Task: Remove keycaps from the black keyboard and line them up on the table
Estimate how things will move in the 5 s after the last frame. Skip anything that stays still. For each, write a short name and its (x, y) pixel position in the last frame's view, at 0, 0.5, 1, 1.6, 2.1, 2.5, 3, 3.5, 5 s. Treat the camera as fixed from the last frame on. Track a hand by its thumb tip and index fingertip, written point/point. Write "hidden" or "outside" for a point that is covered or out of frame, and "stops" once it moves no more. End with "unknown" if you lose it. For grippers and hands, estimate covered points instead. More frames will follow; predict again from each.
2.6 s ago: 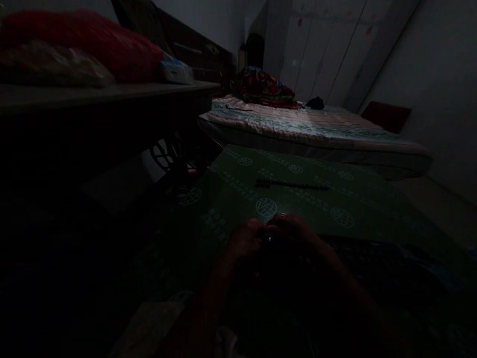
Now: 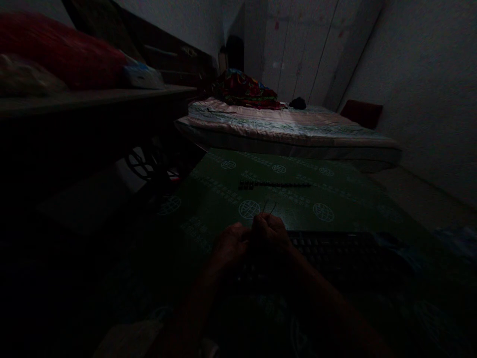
black keycap: hidden hidden hidden (246, 228) (247, 226) (259, 191) (255, 189) stops
left hand: (251, 242)/(255, 243) (250, 238)/(252, 237) (245, 231)/(242, 228) (243, 231)/(239, 227) (243, 232)/(241, 225) (231, 223)/(231, 222) (232, 224)/(233, 225) (233, 224)/(234, 224) (255, 241)/(259, 236)
right hand: (256, 217)/(258, 229) (257, 216)/(256, 227) (256, 215)/(255, 225) (247, 235)/(240, 230) (247, 236)/(242, 231) (261, 194)/(258, 193) (258, 192)/(256, 192) (257, 191)/(255, 190) (266, 227)/(264, 230)

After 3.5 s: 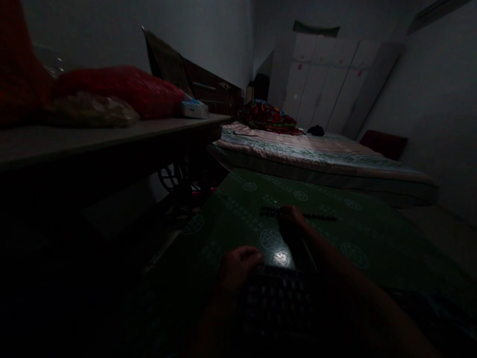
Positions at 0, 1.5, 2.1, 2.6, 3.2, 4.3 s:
wire keycap puller: hidden hidden (301, 254) (300, 253) (302, 244) (318, 246)
left hand: (262, 256)/(261, 255) (284, 280)/(289, 274) (283, 282)/(283, 283) (282, 281)/(280, 279) (284, 280)/(285, 283) (288, 273)/(286, 269)
right hand: (281, 217)/(278, 215) (301, 267)/(296, 269) (288, 272)/(288, 275) (287, 270)/(286, 275) (291, 254)/(292, 267) (299, 252)/(295, 264)

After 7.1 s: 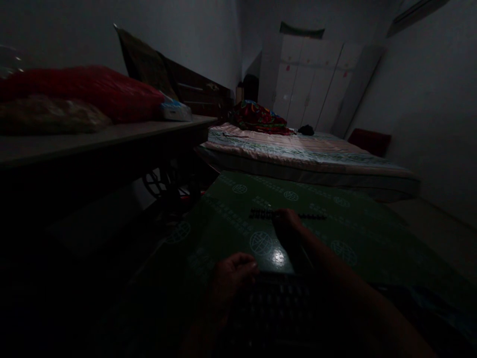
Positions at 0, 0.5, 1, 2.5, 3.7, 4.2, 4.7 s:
wire keycap puller: hidden hidden hidden (294, 248) (314, 245) hidden hidden
left hand: (256, 263)/(254, 263) (262, 267)/(260, 265) (276, 284)/(277, 281) (278, 284)/(279, 285) (280, 279)/(282, 274) (279, 274)/(272, 260) (279, 284)/(276, 262)
right hand: (277, 220)/(274, 221) (286, 208)/(284, 217) (295, 273)/(289, 276) (284, 264)/(285, 277) (295, 253)/(291, 264) (282, 277)/(272, 269) (277, 289)/(271, 276)

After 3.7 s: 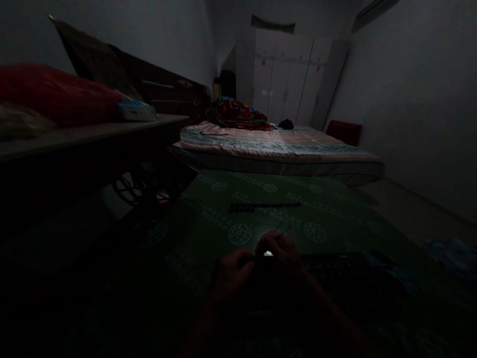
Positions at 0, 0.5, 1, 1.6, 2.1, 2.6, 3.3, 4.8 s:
wire keycap puller: (281, 230) hidden hidden hidden hidden hidden hidden (275, 241)
black keycap: hidden (252, 256) (250, 256) (260, 213) stops
left hand: (253, 265)/(256, 260) (249, 260)/(245, 249) (247, 267)/(247, 250) (239, 251)/(238, 249) (242, 254)/(241, 252) (243, 254)/(241, 252) (242, 254)/(241, 252) (259, 276)/(262, 272)
right hand: (264, 239)/(262, 250) (252, 262)/(244, 257) (246, 272)/(242, 263) (261, 217)/(260, 215) (259, 214)/(259, 212) (259, 214)/(258, 212) (259, 213)/(259, 212) (268, 261)/(265, 264)

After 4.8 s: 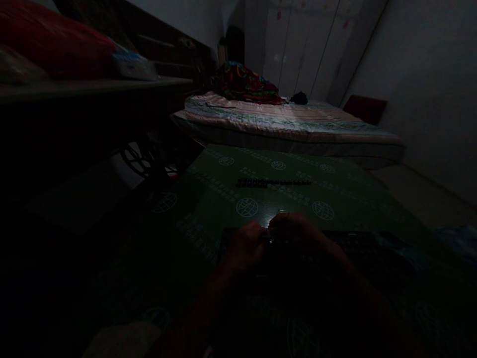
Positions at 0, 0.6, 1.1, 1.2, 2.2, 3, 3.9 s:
right hand: (274, 231)/(270, 234) (268, 229)/(269, 235) (271, 220)/(273, 230) (272, 219)/(273, 230) (268, 227)/(270, 234) (277, 219)/(280, 230) (279, 217)/(279, 229)

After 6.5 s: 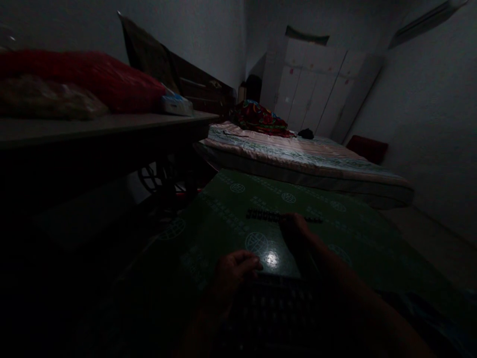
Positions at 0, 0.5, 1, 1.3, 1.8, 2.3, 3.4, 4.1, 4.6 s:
wire keycap puller: hidden hidden hidden hidden hidden hidden (311, 263) (307, 255) (317, 255)
left hand: (260, 258)/(259, 263) (262, 259)/(261, 264) (263, 261)/(262, 267) (270, 264)/(268, 267) (280, 262)/(275, 263) (293, 285)/(293, 279) (296, 292)/(297, 288) unknown
right hand: (284, 222)/(280, 222) (284, 222)/(281, 221) (285, 220)/(283, 220) (322, 226)/(310, 233) (328, 284)/(318, 274) (311, 283)/(305, 282) (300, 283)/(297, 286) (298, 274)/(301, 285) (304, 270)/(309, 279)

